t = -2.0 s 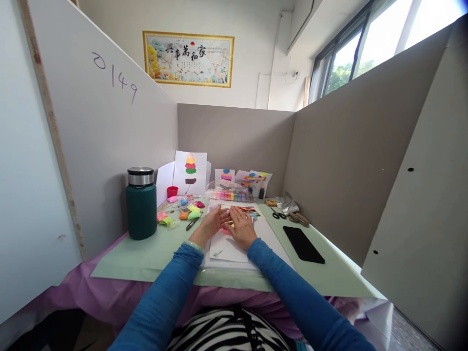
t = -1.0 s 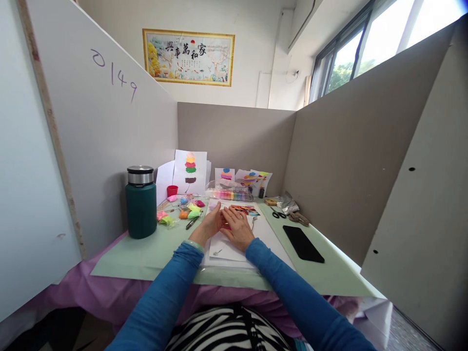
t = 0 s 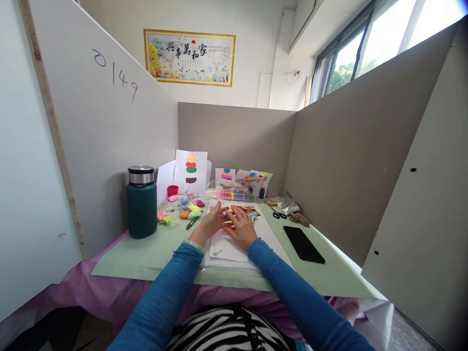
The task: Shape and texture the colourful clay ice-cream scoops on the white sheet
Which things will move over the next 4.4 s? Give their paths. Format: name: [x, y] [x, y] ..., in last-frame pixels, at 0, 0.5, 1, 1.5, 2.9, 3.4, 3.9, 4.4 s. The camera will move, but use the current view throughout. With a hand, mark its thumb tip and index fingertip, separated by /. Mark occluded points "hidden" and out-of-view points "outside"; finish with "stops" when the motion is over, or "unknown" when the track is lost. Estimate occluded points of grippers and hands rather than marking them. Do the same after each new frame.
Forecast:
left hand: [221, 201]/[233, 209] [223, 202]/[235, 210] [228, 207]/[239, 215] [233, 216]/[233, 220] [236, 220]/[235, 223] [236, 218]/[235, 223] stops
right hand: [224, 227]/[226, 211] [223, 229]/[223, 213] [227, 224]/[224, 216] [233, 218]/[232, 216] stops

